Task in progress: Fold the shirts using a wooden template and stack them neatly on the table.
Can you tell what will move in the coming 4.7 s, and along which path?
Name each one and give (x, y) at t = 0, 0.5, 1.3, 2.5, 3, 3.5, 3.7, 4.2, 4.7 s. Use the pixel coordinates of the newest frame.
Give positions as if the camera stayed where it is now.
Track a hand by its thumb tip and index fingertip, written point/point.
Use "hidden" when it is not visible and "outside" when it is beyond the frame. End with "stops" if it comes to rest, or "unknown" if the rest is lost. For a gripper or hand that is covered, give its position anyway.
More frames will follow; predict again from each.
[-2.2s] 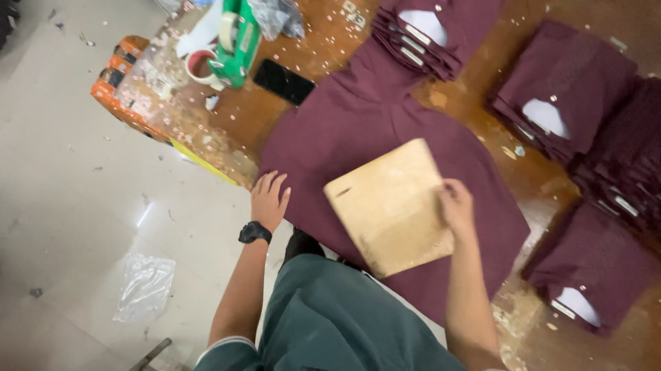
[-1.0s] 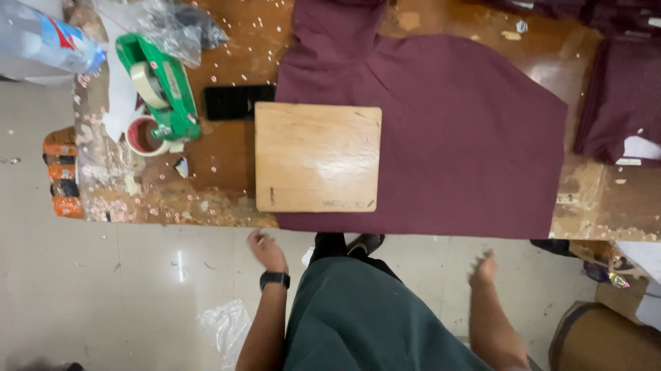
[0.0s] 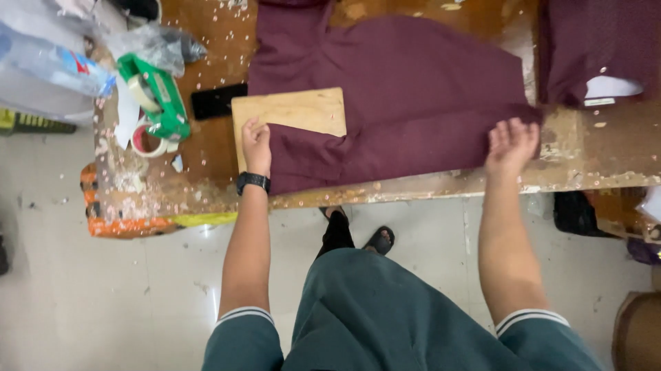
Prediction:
maroon shirt: (398, 108) (384, 94) (386, 50) (371, 104) (374, 107) (395, 109) (403, 103) (409, 102) (401, 112)
left hand: (268, 129)/(258, 122) (336, 153)/(336, 134) (278, 29)/(263, 28) (297, 93)/(287, 79) (338, 121)/(332, 99) (372, 116)/(361, 96) (378, 116)/(368, 100) (490, 114)/(492, 89) (499, 108)/(502, 93)
right hand: (519, 129)/(529, 125) (412, 154)/(425, 137) (417, 3)/outside (443, 103)/(452, 87) (402, 138)/(409, 124) (425, 70)/(430, 49) (485, 63)/(485, 54) (526, 50)/(521, 43) (522, 57)/(515, 45)

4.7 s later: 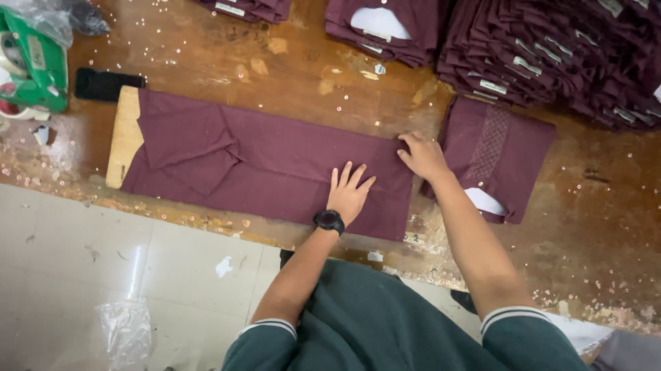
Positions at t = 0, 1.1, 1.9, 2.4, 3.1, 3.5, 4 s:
wooden folding board: (125, 138) (125, 138) (125, 138) (118, 134) (215, 202) (233, 201) (295, 165)
maroon shirt: (274, 165) (234, 161) (182, 152) (176, 153) (171, 155) (189, 152) (176, 159)
left hand: (367, 192)/(374, 179) (286, 214)/(278, 211) (161, 186)/(173, 181) (109, 190)/(119, 194) (156, 230)/(154, 227) (171, 223)/(172, 220) (138, 199)/(130, 191)
right hand: (400, 152)/(400, 138) (338, 176)/(321, 168) (137, 148)/(140, 138) (134, 100)/(146, 83) (228, 146)/(216, 145) (245, 150)/(247, 139) (253, 203)/(254, 204)

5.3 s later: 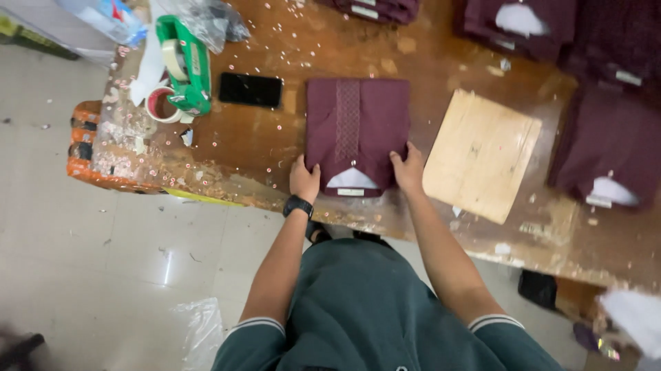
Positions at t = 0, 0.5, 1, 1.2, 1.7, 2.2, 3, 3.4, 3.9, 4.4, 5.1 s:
maroon shirt: (356, 134) (356, 151) (235, 98) (212, 72) outside stops
maroon shirt: hidden hidden hidden hidden hidden outside outside outside (299, 295) (408, 262) (463, 158)
left hand: (317, 164)/(306, 156) (334, 170)/(327, 159) (196, 186)/(162, 168) (178, 173)/(141, 163) (320, 198)/(310, 186) (322, 272)/(311, 262) outside outside outside (403, 318)/(408, 310) (324, 219)/(325, 217)
right hand: (394, 152)/(407, 143) (403, 148)/(413, 122) (266, 94)/(247, 89) (253, 79)/(237, 60) (368, 209)/(363, 200) (355, 207)/(350, 200) outside outside (375, 307)/(370, 287) (485, 307)/(486, 301) (442, 39)/(435, 23)

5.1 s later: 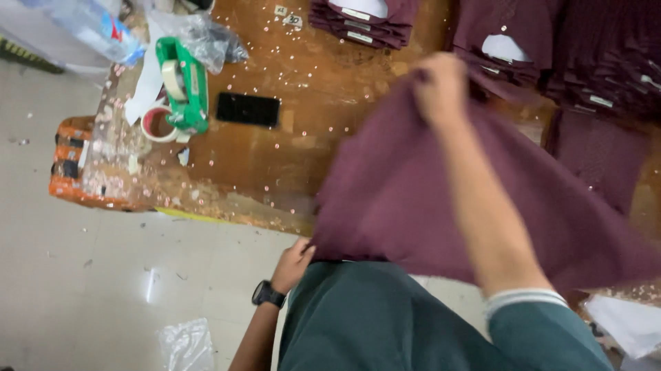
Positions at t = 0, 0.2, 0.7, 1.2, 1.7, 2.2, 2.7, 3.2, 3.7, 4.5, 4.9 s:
wooden folding board: hidden hidden hidden hidden hidden (529, 184) (601, 177) (423, 181) (280, 168) (280, 153) (280, 153)
maroon shirt: (444, 191) (409, 158) (395, 154) (398, 161) (405, 165) (433, 174) (446, 178) (359, 174) (359, 174) (359, 174) (416, 187)
left hand: (314, 248)/(315, 245) (274, 228)/(260, 215) (323, 140)/(320, 121) (419, 189)/(423, 170) (430, 203)/(433, 181) (432, 208)/(431, 184) (436, 209)/(435, 185) (332, 200)/(333, 189) (231, 191)/(222, 177) (225, 189)/(210, 180) (280, 243)/(272, 228)
right hand: (422, 85)/(416, 72) (315, 114)/(314, 81) (440, 199)/(456, 187) (531, 211)/(533, 211) (512, 201)/(511, 205) (524, 201)/(527, 195) (650, 203)/outside (491, 180)/(491, 174) (298, 145)/(299, 129) (475, 266)/(493, 266) (464, 264)/(449, 249)

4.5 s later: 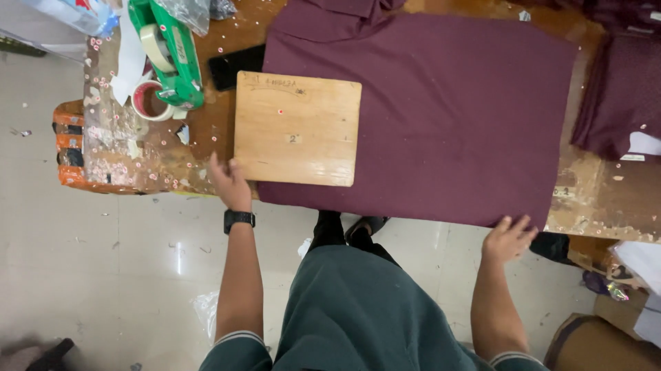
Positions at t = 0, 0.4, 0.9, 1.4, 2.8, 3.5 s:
maroon shirt: (423, 118) (429, 120) (430, 143) (429, 103) (419, 111) (418, 142)
left hand: (232, 164)/(214, 156) (296, 212)/(286, 198) (293, 219)/(270, 207) (321, 137)/(307, 119) (337, 4)/outside (288, 131)/(280, 125)
right hand: (505, 219)/(524, 217) (493, 218)/(476, 204) (565, 239)/(569, 236) (490, 185)/(519, 173) (539, 30)/(546, 4) (545, 161)/(549, 151)

